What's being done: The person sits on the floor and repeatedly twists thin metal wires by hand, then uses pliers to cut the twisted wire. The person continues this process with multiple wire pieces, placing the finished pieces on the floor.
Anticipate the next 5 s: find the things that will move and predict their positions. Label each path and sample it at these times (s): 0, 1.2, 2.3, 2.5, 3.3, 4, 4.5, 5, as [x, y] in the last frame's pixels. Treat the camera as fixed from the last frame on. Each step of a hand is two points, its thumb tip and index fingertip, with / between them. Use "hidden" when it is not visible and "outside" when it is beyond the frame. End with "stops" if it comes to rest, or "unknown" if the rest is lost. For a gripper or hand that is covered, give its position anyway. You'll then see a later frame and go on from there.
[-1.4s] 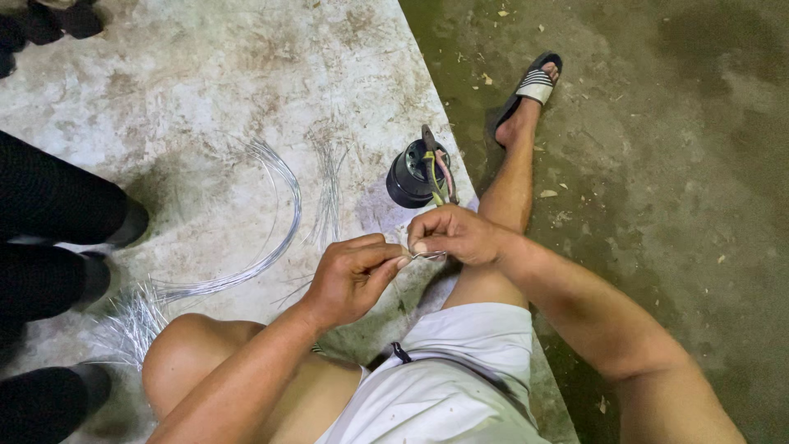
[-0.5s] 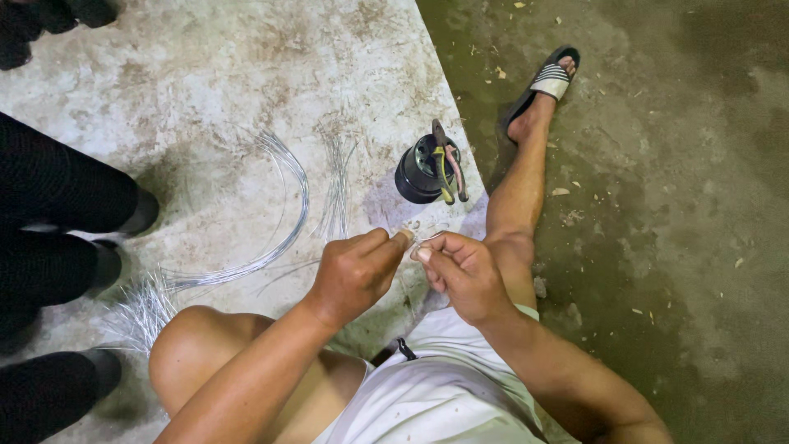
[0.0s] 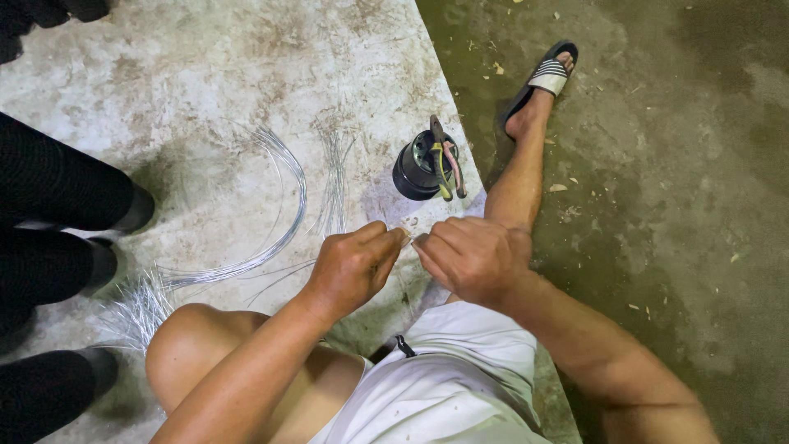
twisted bunch of thin metal wires: [411, 241] [414, 242] [410, 247] [413, 249] [417, 258] [419, 265] [396, 241] [367, 203]
left hand: [399, 249]/[404, 237] [403, 249]/[407, 238] [400, 255]/[404, 245] [401, 262]/[405, 252] [400, 271]/[406, 258] [410, 272]/[407, 265] [403, 253]/[401, 219] [376, 216]/[378, 209]
right hand: [418, 251]/[429, 247] [425, 247]/[421, 254] [417, 259]/[419, 243] [422, 252]/[430, 250] [428, 263]/[426, 260] [435, 274]/[439, 267] [404, 233]/[405, 232] [408, 198]/[404, 191]

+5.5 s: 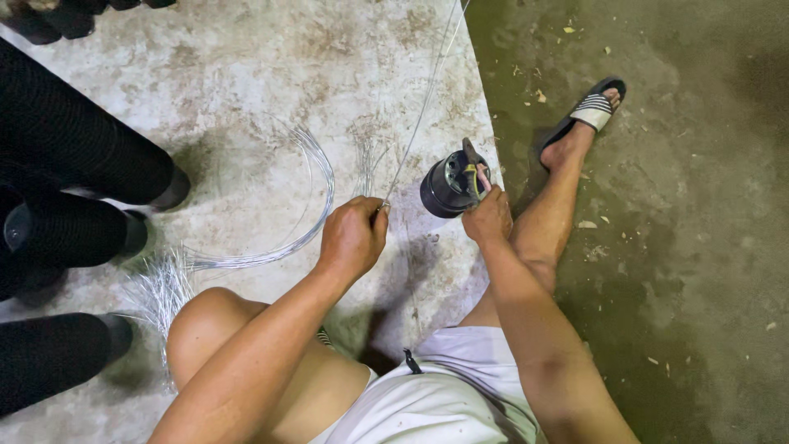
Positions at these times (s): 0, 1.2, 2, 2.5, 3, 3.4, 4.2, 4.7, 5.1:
twisted bunch of thin metal wires: [419, 121] [447, 128] [464, 146] [463, 158] [466, 157] stops
pliers with yellow and pink handles: [476, 169] [419, 249] [433, 259] [431, 261] [434, 265] [435, 253] stops
left hand: [384, 211]/[384, 208] [377, 218]/[379, 214] [394, 231]/[394, 237] [395, 237]/[398, 249] [397, 236]/[407, 252] [404, 239]/[396, 218] [385, 239]/[392, 209] [397, 229]/[394, 230] [400, 227]/[403, 234]
right hand: [468, 207]/[493, 188] [428, 273]/[432, 269] [436, 286]/[431, 281] [439, 291]/[427, 277] [437, 290]/[434, 284] [437, 280]/[435, 272] [436, 287]/[426, 279] [438, 282]/[432, 269] [435, 288]/[426, 278]

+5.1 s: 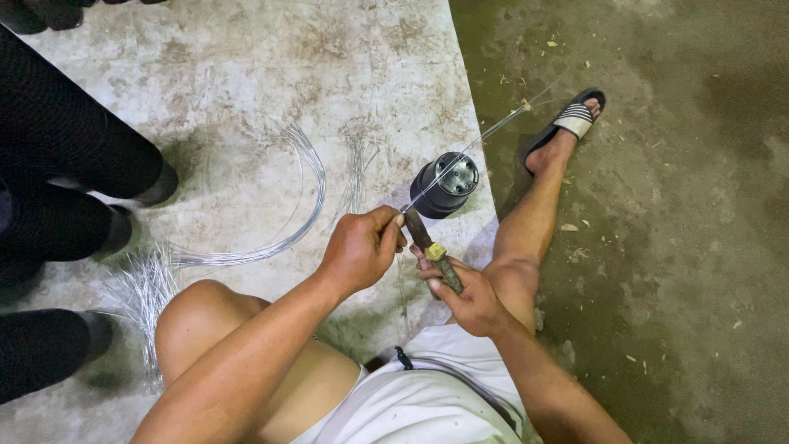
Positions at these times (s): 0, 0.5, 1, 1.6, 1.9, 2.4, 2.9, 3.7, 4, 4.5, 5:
twisted bunch of thin metal wires: [466, 150] [468, 152] [474, 148] [480, 146] [472, 140] [474, 117] [532, 170] [494, 207] [495, 203] [490, 195] [477, 196]
pliers with yellow and pink handles: [433, 250] [434, 252] [435, 253] [436, 253] [435, 248] [469, 198] [460, 167] [461, 174] stops
left hand: [401, 222]/[402, 229] [401, 219]/[410, 229] [399, 217]/[409, 232] [401, 219]/[412, 234] [400, 217]/[411, 230] [400, 217]/[415, 222] [405, 223]/[412, 214] [417, 241]/[415, 244] [421, 235]/[421, 234] [419, 234]/[418, 230] [401, 232]/[399, 226]
right hand: [432, 283]/[423, 274] [433, 281]/[428, 278] [434, 279]/[429, 272] [435, 274]/[429, 260] [436, 271]/[433, 267] [463, 217]/[471, 215] [450, 194]/[469, 183] [439, 226]/[427, 225] [467, 208]/[447, 207] [516, 181]/[507, 174] [547, 168]/[537, 159]

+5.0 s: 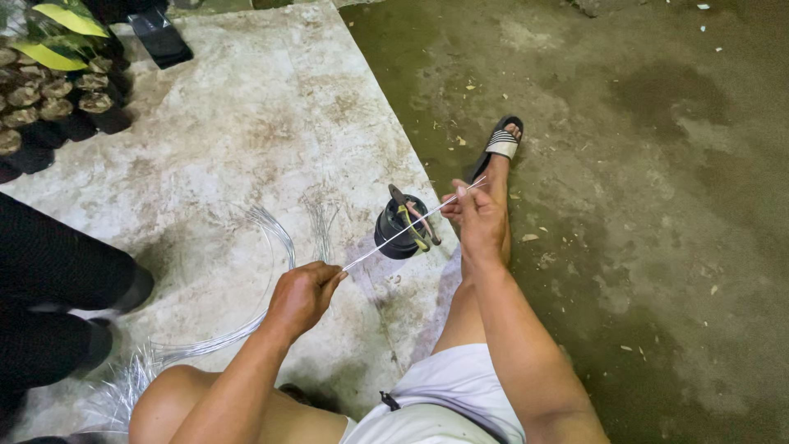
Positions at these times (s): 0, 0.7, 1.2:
twisted bunch of thin metal wires: [407, 228] [143, 185] [126, 440]
left hand: [343, 277]/[342, 272] [133, 232]/[146, 235] [102, 419]/[121, 409]
right hand: [461, 190]/[453, 185] [391, 280]/[385, 276] [385, 342]/[387, 339]

